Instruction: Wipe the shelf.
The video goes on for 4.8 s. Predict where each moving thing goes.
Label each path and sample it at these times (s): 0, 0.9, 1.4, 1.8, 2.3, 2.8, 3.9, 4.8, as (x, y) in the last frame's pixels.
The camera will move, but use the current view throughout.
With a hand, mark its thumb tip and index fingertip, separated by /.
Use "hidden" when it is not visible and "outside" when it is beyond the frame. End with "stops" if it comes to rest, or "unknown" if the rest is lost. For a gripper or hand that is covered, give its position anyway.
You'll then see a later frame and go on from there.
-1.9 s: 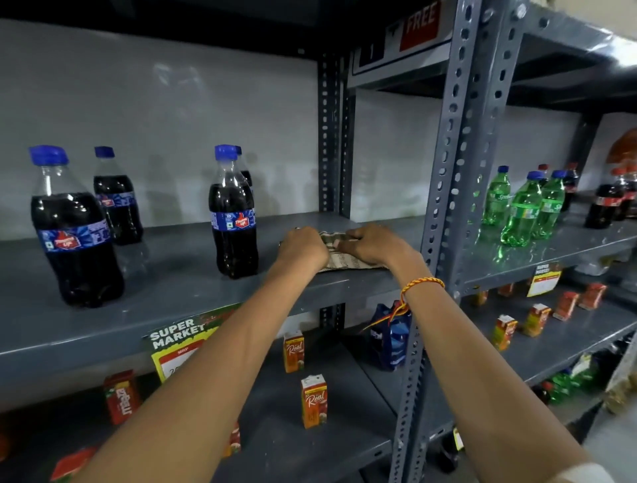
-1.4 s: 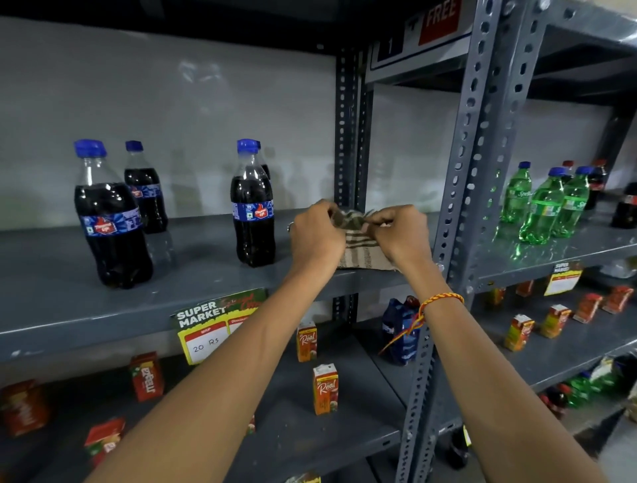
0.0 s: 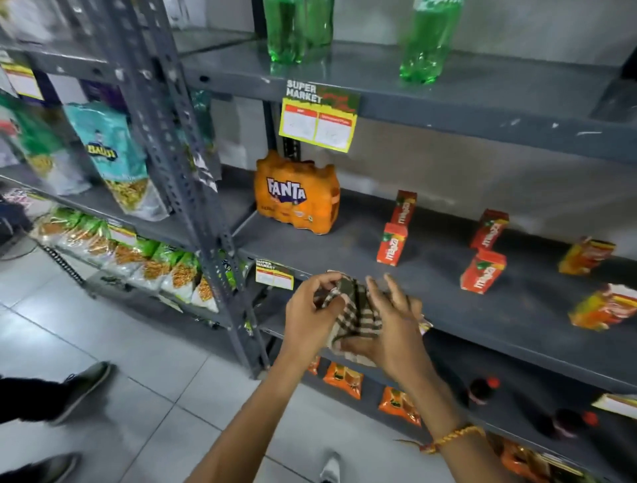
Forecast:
checked cloth rag: (355, 317) (312, 250) (350, 263) (328, 262) (410, 285) (401, 286) (508, 323) (593, 348)
left hand: (340, 300)/(344, 278) (293, 272)/(290, 261) (293, 270)/(290, 260) (303, 282)/(303, 273) (325, 289)/(322, 274) (373, 309)/(371, 288) (398, 303)/(387, 288) (487, 332)/(462, 319)
right hand: (331, 344)/(363, 280) (309, 254)/(313, 232) (347, 276)/(345, 253) (317, 271)/(317, 253) (413, 293)/(408, 275) (387, 291)/(386, 273) (498, 335)/(497, 312) (585, 360)/(585, 337)

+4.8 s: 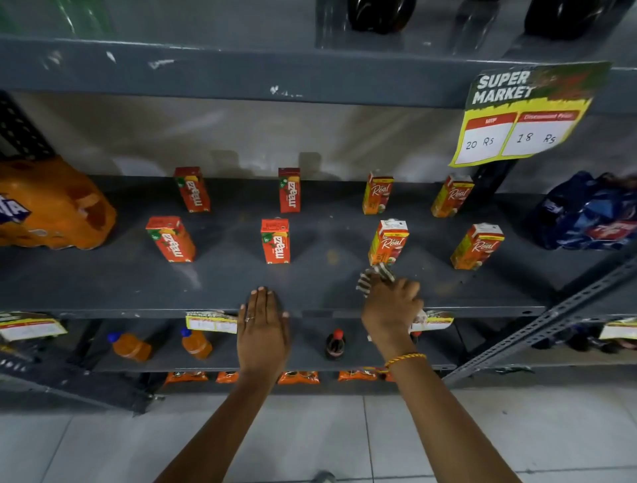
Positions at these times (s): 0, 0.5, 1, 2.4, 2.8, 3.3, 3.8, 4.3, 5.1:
checked cloth rag: (381, 286) (378, 287) (408, 293) (486, 296) (540, 310) (514, 205) (489, 216) (507, 267) (480, 309)
left hand: (282, 309)/(269, 299) (332, 330)/(333, 303) (353, 318)/(352, 302) (423, 321)/(418, 303) (456, 317)/(451, 300) (459, 313)/(471, 291) (455, 315)/(468, 298) (462, 307)/(470, 293) (436, 319)/(443, 294)
right hand: (375, 301)/(377, 276) (375, 299)/(371, 287) (404, 305)/(399, 294) (486, 311)/(479, 295) (537, 318)/(535, 299) (525, 211)/(511, 195) (485, 225)/(473, 211) (504, 274)/(501, 272) (490, 322)/(471, 300)

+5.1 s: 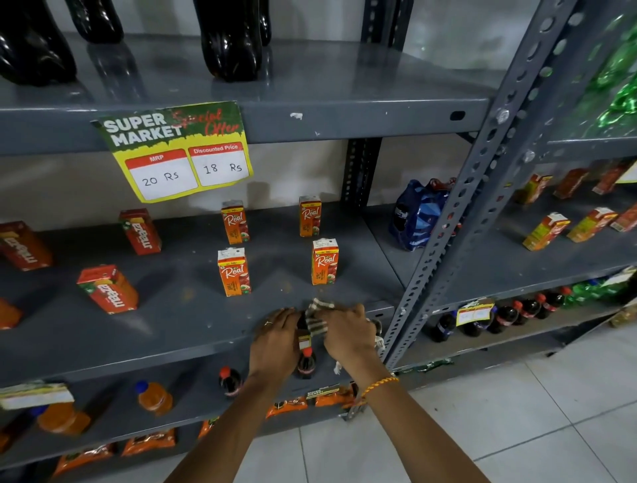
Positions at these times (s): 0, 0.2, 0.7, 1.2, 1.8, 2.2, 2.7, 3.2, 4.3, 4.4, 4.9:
checked cloth rag: (328, 321) (311, 309) (318, 304) (276, 286) (263, 235) (267, 236) (275, 266) (272, 307) (199, 348) (175, 336) (179, 234)
left hand: (289, 339)/(295, 312) (276, 338)/(286, 319) (275, 335)/(280, 310) (255, 344)/(255, 324) (251, 381)/(266, 338) (236, 368)/(258, 328) (230, 353)/(254, 319) (238, 337)/(241, 322) (168, 353)/(177, 344) (150, 350)/(161, 341) (150, 378)/(151, 354)
right hand: (335, 332)/(322, 314) (320, 316)/(301, 293) (312, 307)/(303, 295) (277, 285)/(267, 268) (262, 240)/(266, 228) (266, 251)/(266, 235) (275, 276)/(281, 267) (279, 319)/(274, 308) (198, 357)/(183, 340) (178, 336)/(159, 319) (180, 239)/(185, 230)

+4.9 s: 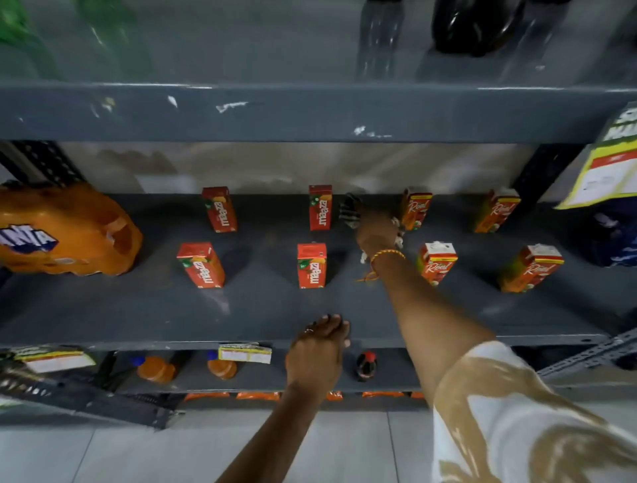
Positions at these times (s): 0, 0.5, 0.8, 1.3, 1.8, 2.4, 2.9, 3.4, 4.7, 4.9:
checked cloth rag: (360, 215) (364, 231) (362, 265) (370, 331) (376, 336) (247, 253) (266, 212) (260, 242) (235, 344) (156, 346)
left hand: (344, 359)/(346, 336) (344, 335)/(346, 319) (342, 334)/(344, 315) (325, 343)/(319, 328) (323, 341)/(318, 328) (209, 327)/(214, 329) (214, 335)/(218, 326) (213, 334)/(217, 325) (179, 355)/(180, 331) (129, 349)/(132, 329)
right hand: (365, 221)/(363, 212) (355, 232)/(357, 222) (357, 263)/(351, 250) (359, 349)/(344, 329) (374, 350)/(353, 328) (258, 269)/(249, 229) (260, 221)/(261, 199) (247, 248)/(255, 233) (226, 353)/(225, 341) (146, 350)/(137, 332)

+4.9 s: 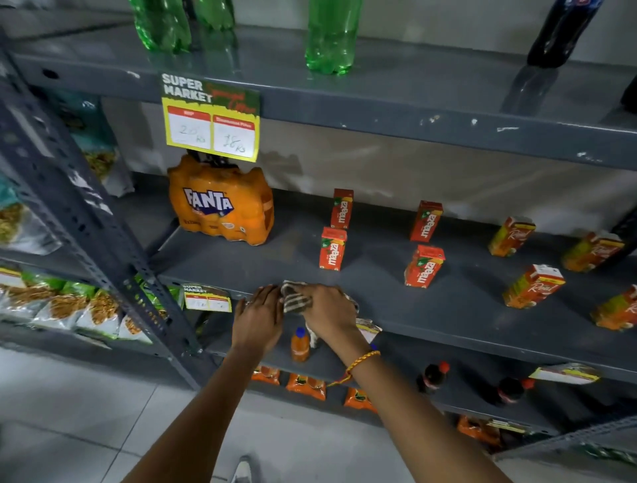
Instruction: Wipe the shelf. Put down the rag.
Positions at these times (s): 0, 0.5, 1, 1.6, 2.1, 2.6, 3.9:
checked cloth rag: (307, 300) (285, 211) (310, 215) (287, 251) (273, 280) (267, 270) (528, 319)
left hand: (277, 300)/(277, 287) (256, 295)/(257, 286) (258, 300)/(258, 286) (248, 283)/(249, 276) (246, 291)/(245, 283) (239, 305)/(241, 271) (488, 331)/(515, 307)
right hand: (302, 300)/(292, 287) (286, 210)/(292, 213) (286, 213)/(292, 205) (277, 265)/(272, 245) (254, 292)/(249, 282) (262, 280)/(245, 264) (559, 343)/(538, 310)

